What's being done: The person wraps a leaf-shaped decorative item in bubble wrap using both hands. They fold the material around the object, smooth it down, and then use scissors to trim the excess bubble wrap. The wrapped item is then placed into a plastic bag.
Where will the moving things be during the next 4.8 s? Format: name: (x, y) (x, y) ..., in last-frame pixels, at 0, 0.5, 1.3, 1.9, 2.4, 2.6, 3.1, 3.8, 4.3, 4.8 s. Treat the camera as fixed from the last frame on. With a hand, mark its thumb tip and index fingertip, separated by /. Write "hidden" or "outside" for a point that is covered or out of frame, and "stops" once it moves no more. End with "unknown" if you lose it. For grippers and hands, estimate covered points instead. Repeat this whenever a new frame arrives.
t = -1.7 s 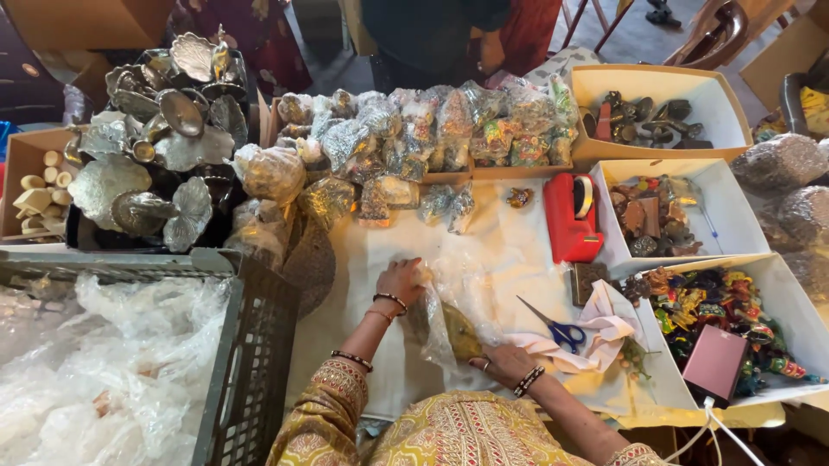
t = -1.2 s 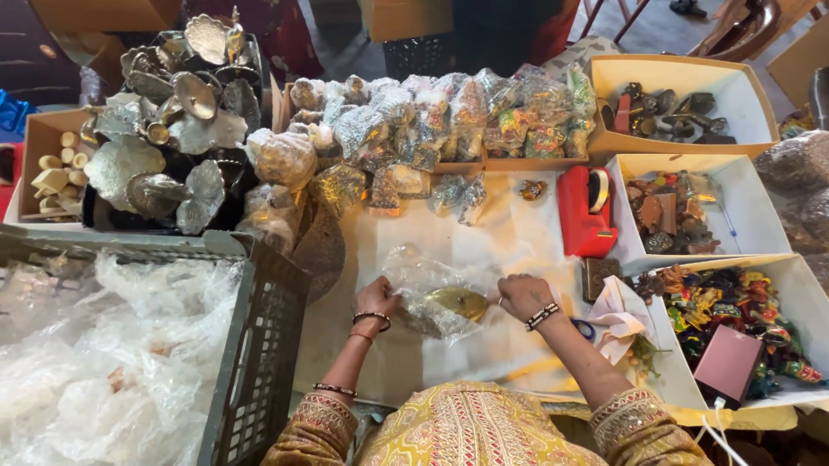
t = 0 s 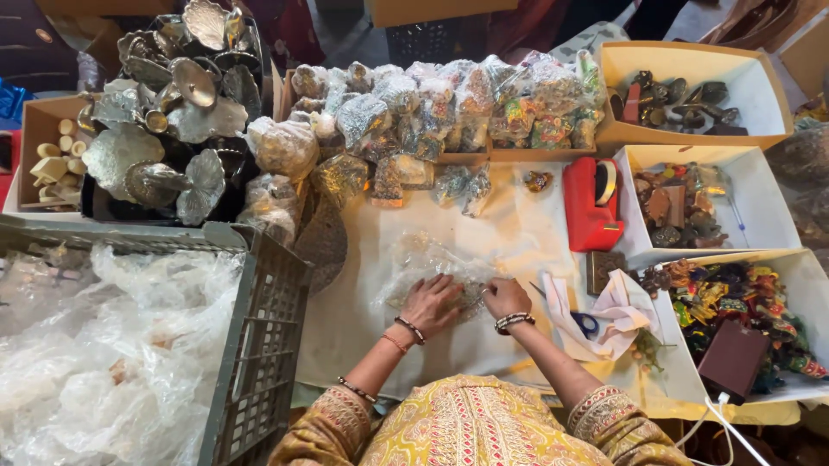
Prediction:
clear bubble wrap sheet: (434, 276) (437, 275) (442, 283) (439, 298) (440, 301) (442, 299) (444, 303) (439, 301) (438, 293) (445, 294)
left hand: (457, 312)/(460, 285) (452, 307)/(453, 281) (421, 258)/(388, 219) (444, 312)/(444, 312) (444, 332)/(450, 322) (445, 334)/(450, 327) (445, 335)/(449, 329) (445, 336)/(449, 331) (417, 318)/(417, 300) (428, 322)/(410, 282)
right hand: (484, 288)/(488, 292) (465, 310)/(452, 289) (459, 313)/(452, 292) (462, 312)/(462, 294) (483, 296)/(485, 285) (500, 288)/(493, 260) (501, 296)/(497, 295) (455, 340)/(446, 302) (467, 266)/(466, 264) (507, 287)/(503, 279)

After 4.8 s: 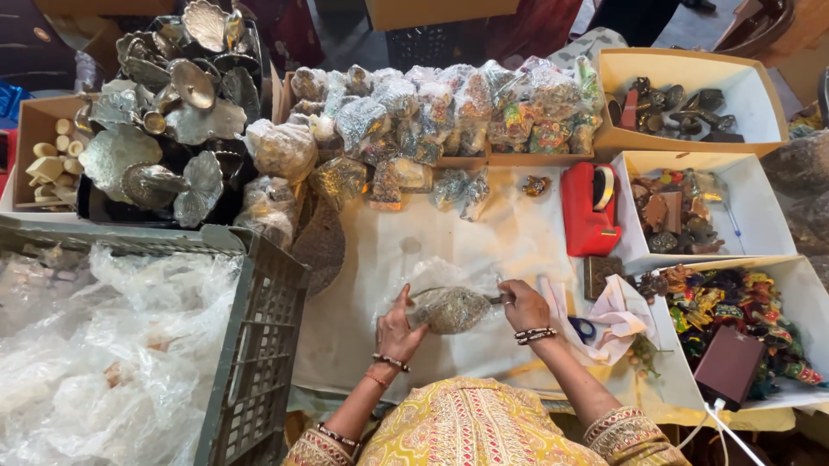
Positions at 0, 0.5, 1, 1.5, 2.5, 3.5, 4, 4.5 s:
clear bubble wrap sheet: (444, 299) (441, 292) (442, 284) stops
left hand: (427, 327)/(409, 286) (441, 318)/(437, 287) (456, 300)/(450, 288) (471, 342)/(470, 331) (443, 321)/(436, 310) (450, 280)/(457, 269) (470, 324)/(476, 294) (448, 309)/(457, 271)
right hand: (506, 293)/(502, 285) (499, 306)/(499, 294) (500, 306)/(498, 299) (509, 304)/(501, 296) (505, 305)/(504, 297) (486, 298)/(494, 299) (489, 297)/(497, 294) (466, 313)/(463, 298)

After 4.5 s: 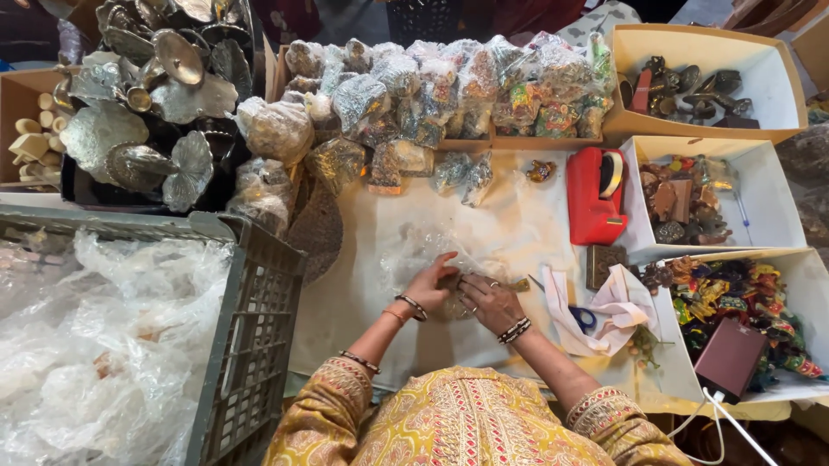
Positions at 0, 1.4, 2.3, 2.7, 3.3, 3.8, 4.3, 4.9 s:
clear bubble wrap sheet: (443, 269) (448, 272) (449, 290) stops
left hand: (447, 293)/(456, 255) (426, 236)/(412, 204) (450, 326)/(456, 316) (452, 329)/(458, 317) (452, 310)/(461, 303) (452, 319)/(460, 309) (453, 329)/(459, 323) (452, 343)/(460, 324)
right hand: (464, 298)/(462, 283) (462, 299)/(449, 278) (471, 303)/(480, 279) (485, 286)/(472, 258) (480, 302)/(473, 278) (494, 293)/(490, 288) (480, 288)/(478, 284) (467, 317)/(459, 294)

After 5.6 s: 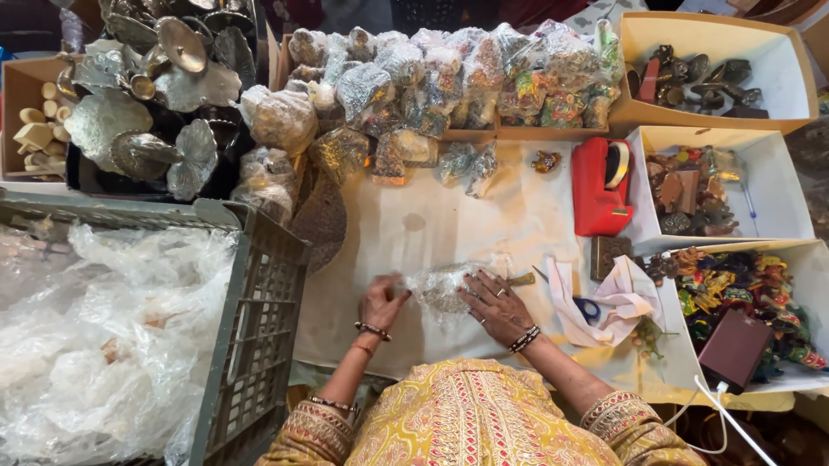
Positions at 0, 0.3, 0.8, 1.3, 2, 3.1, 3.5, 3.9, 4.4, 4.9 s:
clear bubble wrap sheet: (451, 285) (453, 284) (457, 284) (461, 284) (463, 281) (465, 281) (464, 295) (468, 296) (460, 285) (456, 276)
left hand: (407, 292)/(392, 272) (423, 305)/(417, 287) (447, 305)/(447, 271) (457, 317)/(449, 270) (466, 314)/(457, 268) (460, 314)/(465, 272) (463, 322)/(465, 280) (458, 317)/(463, 276) (453, 297)/(459, 268) (449, 284)/(452, 270)
right hand: (471, 310)/(459, 289) (470, 311)/(458, 289) (468, 317)/(459, 290) (466, 312)/(460, 289) (474, 299)/(476, 296) (506, 284)/(504, 277) (514, 299)/(510, 292) (513, 297)/(509, 293) (455, 303)/(456, 256) (461, 282)/(463, 276)

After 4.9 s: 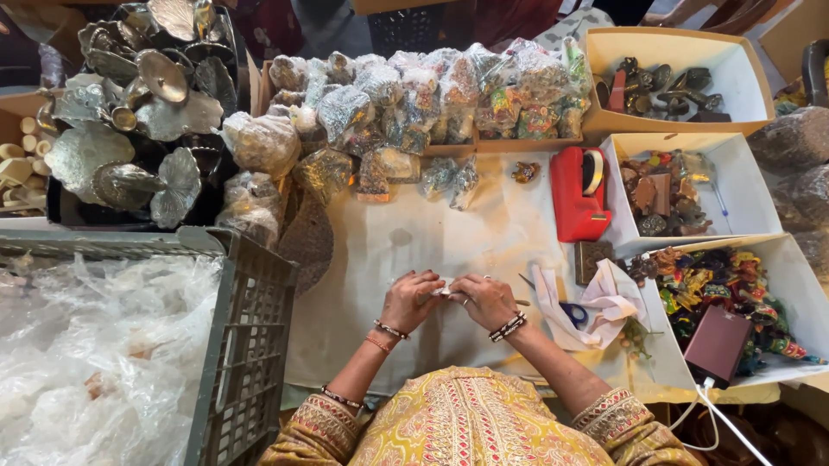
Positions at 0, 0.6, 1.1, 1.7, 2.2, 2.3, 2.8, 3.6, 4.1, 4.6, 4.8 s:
leaf-shaped brass ornament: (453, 294) (452, 287) (451, 287) (451, 286) (453, 286) (454, 286) (454, 286) (455, 285) (456, 282) (466, 278) (467, 280)
clear bubble wrap sheet: (447, 291) (441, 281) (442, 283) (444, 286) (448, 286) (452, 287) (452, 286) (453, 283) (455, 282) (472, 277) (474, 278)
left hand: (440, 300)/(442, 285) (442, 301)/(446, 293) (406, 288)/(416, 258) (433, 297)/(430, 294) (441, 294)/(441, 276) (444, 293)/(446, 279) (444, 287)/(448, 279) (448, 293)/(450, 273) (446, 287)/(448, 276) stops
right hand: (452, 296)/(453, 290) (461, 288)/(457, 282) (460, 290)/(460, 283) (461, 289)/(462, 283) (461, 288)/(461, 283) (462, 288)/(461, 282) (457, 290)/(458, 281) (457, 286)/(458, 280) (462, 294)/(458, 274) (605, 221)/(605, 220) (608, 204)/(612, 203)

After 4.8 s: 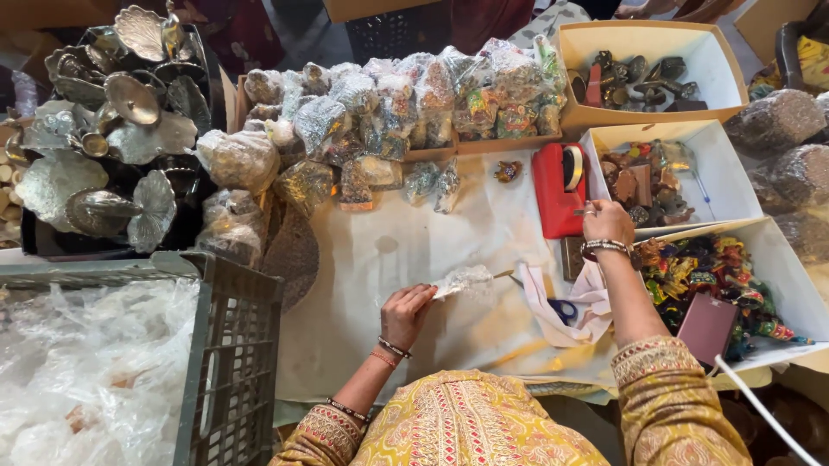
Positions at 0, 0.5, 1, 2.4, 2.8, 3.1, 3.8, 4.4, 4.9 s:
clear bubble wrap sheet: (461, 283) (460, 286) (461, 287) (452, 284) (451, 285) (451, 282) (451, 284) (457, 285) (439, 288)
strip of clear tape: hidden (578, 195) (579, 215) (448, 290) (447, 290) (445, 289) hidden hidden hidden
right hand: (591, 200)/(595, 199) (581, 201)/(585, 204) (587, 213)/(586, 217) (449, 294)/(449, 279) (447, 293)/(451, 284) (454, 292)/(449, 282) (460, 293)/(456, 275) (487, 292)/(493, 274) (452, 291)/(445, 279)

